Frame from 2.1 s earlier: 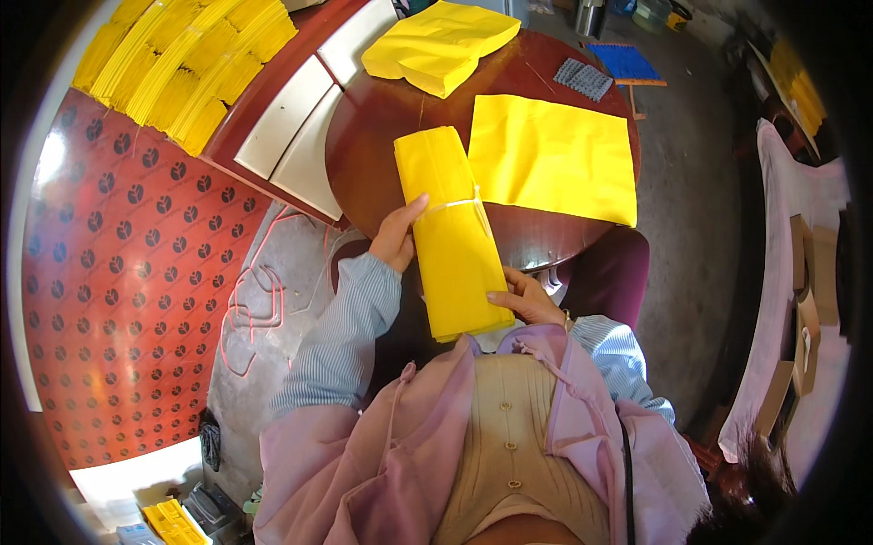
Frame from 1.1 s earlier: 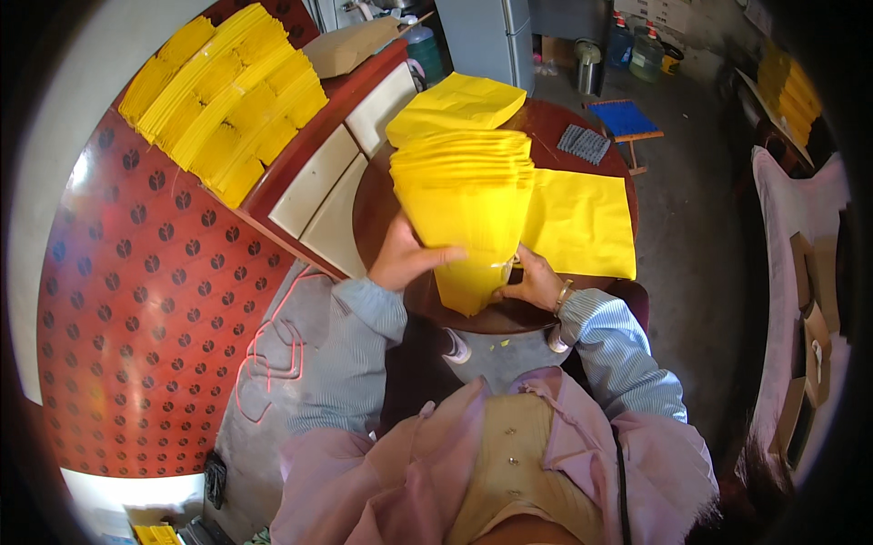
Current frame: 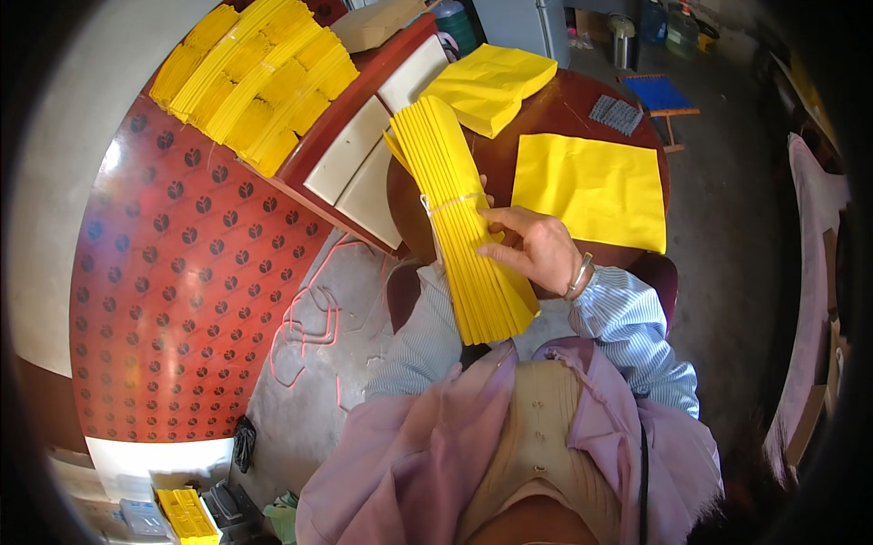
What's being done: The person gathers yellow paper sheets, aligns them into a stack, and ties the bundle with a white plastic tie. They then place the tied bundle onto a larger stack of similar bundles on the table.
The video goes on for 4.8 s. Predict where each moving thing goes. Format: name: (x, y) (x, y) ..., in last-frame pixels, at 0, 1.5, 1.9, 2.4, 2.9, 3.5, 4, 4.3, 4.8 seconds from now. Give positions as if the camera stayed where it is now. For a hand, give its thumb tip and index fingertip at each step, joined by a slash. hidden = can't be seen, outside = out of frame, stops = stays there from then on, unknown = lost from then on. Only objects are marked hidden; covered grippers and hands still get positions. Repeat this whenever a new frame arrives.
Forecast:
tied bundle of yellow paper: (457, 218) (483, 230) (483, 227) (482, 228) (482, 227) (471, 229) stops
left hand: (438, 200)/(466, 176) (454, 236)/(491, 196) (442, 223)/(482, 206) (442, 228)/(491, 207) (441, 216)/(483, 198) (446, 237)/(485, 215) (447, 250)/(481, 216) (446, 243)/(479, 216) (439, 230)/(477, 214)
right hand: (483, 251)/(487, 215) (506, 261)/(516, 222) (504, 262)/(517, 216) (504, 262)/(515, 208) (502, 266)/(515, 204) (506, 272)/(509, 219) (500, 273)/(506, 220) (499, 276)/(505, 219) (498, 274)/(505, 212)

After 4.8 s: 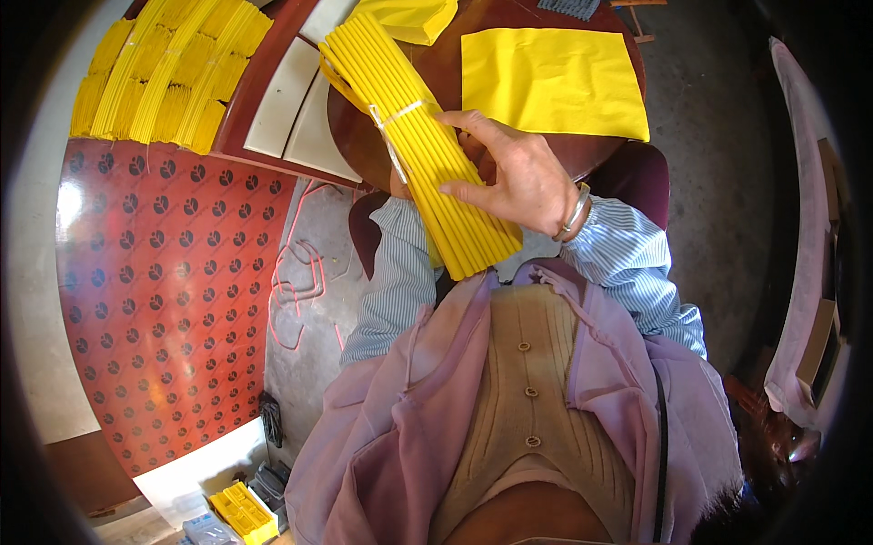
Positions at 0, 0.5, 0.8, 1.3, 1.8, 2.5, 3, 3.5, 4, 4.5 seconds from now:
tied bundle of yellow paper: (415, 142) (416, 117) (405, 81) (413, 98) (411, 94) (422, 106) (397, 161) (379, 134) (378, 95) (392, 102)
left hand: (383, 152)/(420, 125) (370, 111)/(406, 88) (384, 84)/(358, 62) (397, 117)/(352, 71) (376, 110)/(326, 65) (344, 80)/(358, 85) (367, 88)/(372, 78) (384, 168)/(391, 176) (335, 123)/(339, 105) (353, 113)/(359, 97)
right hand: (451, 186)/(442, 114) (452, 146)/(466, 83) (432, 96)/(431, 50) (437, 118)/(429, 56) (423, 77)/(420, 40) (423, 62)/(436, 64) (436, 118)/(426, 114) (423, 137)/(436, 141) (501, 177)/(502, 173) (440, 145)/(442, 126)

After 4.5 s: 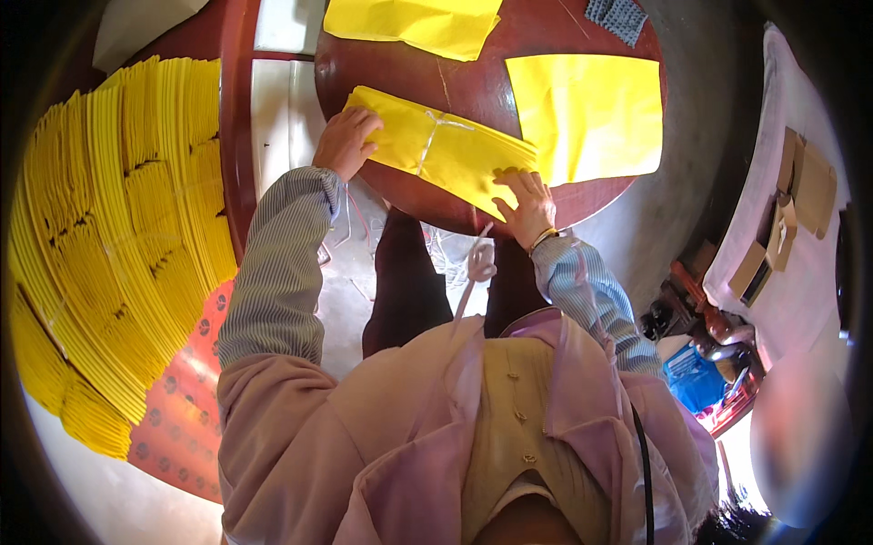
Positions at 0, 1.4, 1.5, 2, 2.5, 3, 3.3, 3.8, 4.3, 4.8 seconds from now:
left hand: (372, 144)/(375, 125) (375, 135)/(372, 120) (375, 136)/(372, 121) (382, 135)/(377, 125) (381, 132)/(376, 123) (390, 138)/(395, 129) (412, 146)/(415, 133) (416, 143)/(415, 134) (410, 149)/(412, 138) (411, 148)/(407, 141)
right hand: (499, 197)/(500, 179) (444, 175)/(455, 152) (445, 173)/(455, 153) (445, 162)/(455, 153) (451, 161)/(458, 153) (432, 182)/(447, 149) (432, 187)/(455, 152) (447, 178)/(451, 162) (445, 167)/(455, 155) (447, 164)/(454, 160)

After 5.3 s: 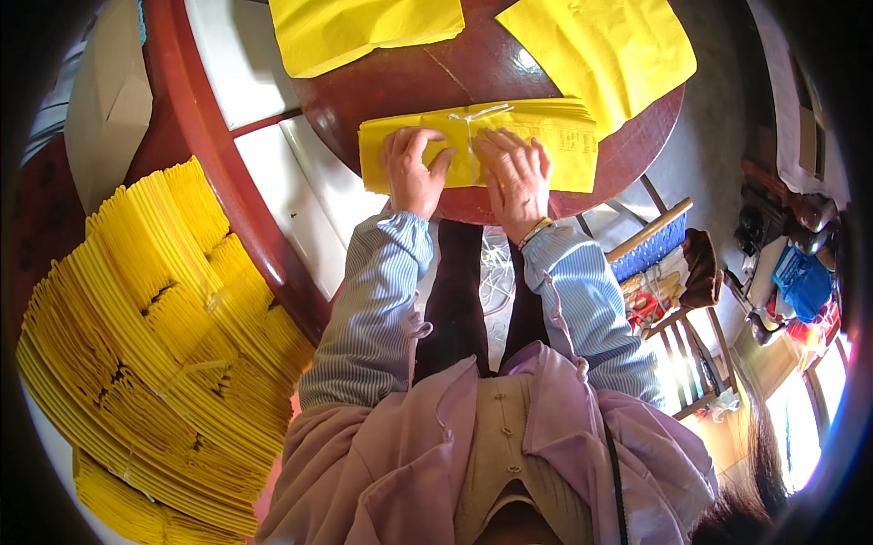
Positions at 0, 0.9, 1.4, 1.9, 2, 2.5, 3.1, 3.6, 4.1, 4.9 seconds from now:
left hand: (448, 151)/(437, 138) (392, 168)/(381, 147) (403, 162)/(360, 123) (393, 160)/(358, 136) (394, 158)/(361, 139) (388, 160)/(358, 145) (395, 174)/(385, 156) (403, 170)/(394, 160) (410, 171)/(401, 159) (453, 162)/(443, 148)
right hand: (490, 168)/(484, 137) (564, 166)/(575, 132) (600, 151)/(597, 129) (591, 136)/(596, 117) (590, 131)/(593, 117) (592, 113)/(599, 96) (583, 154)/(585, 135) (566, 154)/(565, 140) (505, 153)/(503, 137) (493, 150)/(495, 137)

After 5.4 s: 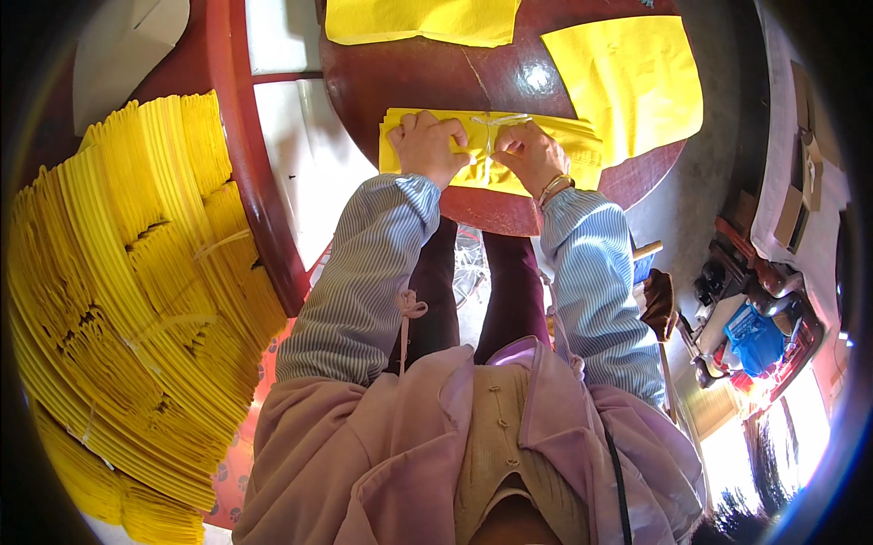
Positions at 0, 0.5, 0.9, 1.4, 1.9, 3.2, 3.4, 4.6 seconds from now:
left hand: (463, 160)/(460, 147) (466, 153)/(458, 148) (466, 154)/(458, 150) (471, 153)/(457, 149) (475, 150)/(455, 144) (478, 154)/(453, 143) (464, 157)/(445, 139) (469, 161)/(452, 121)
right hand: (495, 157)/(503, 152) (497, 156)/(505, 150) (497, 159)/(505, 148) (500, 161)/(511, 158) (497, 176)/(499, 152) (478, 198)/(503, 154) (480, 200)/(503, 155) (546, 155)/(562, 123)

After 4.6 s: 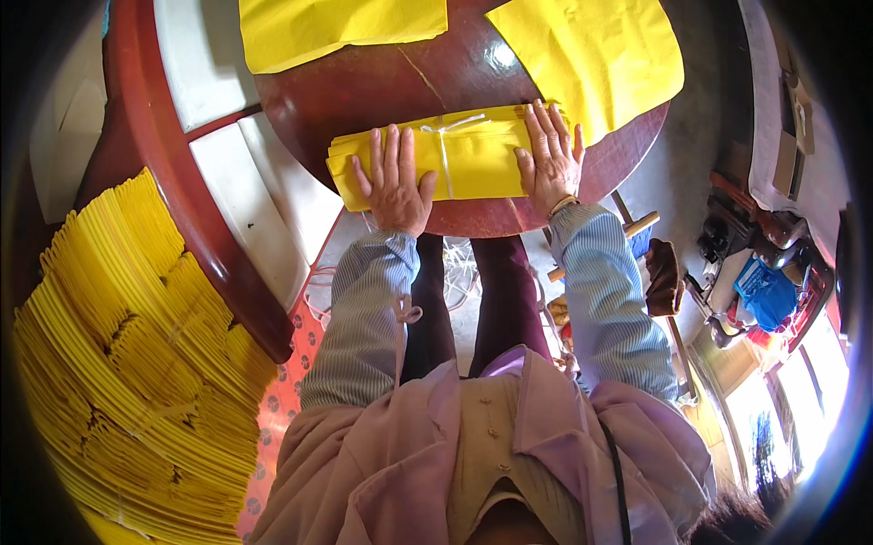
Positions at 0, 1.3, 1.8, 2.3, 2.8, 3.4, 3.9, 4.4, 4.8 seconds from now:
tied bundle of yellow paper: (447, 155) (409, 138) (441, 221) (450, 236) (505, 237) (492, 158) (482, 139) (442, 140) (450, 166)
left hand: (433, 167)/(406, 128) (424, 167)/(388, 117) (411, 219)/(370, 159) (381, 235)/(373, 166) (486, 241)/(437, 194) (488, 148)/(439, 108) (460, 199)/(443, 172) (433, 221)/(423, 211) (439, 253)/(433, 246)
right hand: (516, 146)/(528, 107) (445, 171)/(420, 83) (469, 208)/(447, 144) (467, 185)/(429, 144) (486, 206)/(465, 156) (512, 154)/(495, 110) (536, 132)/(509, 137) (497, 217)/(486, 211) (503, 252)/(503, 218)

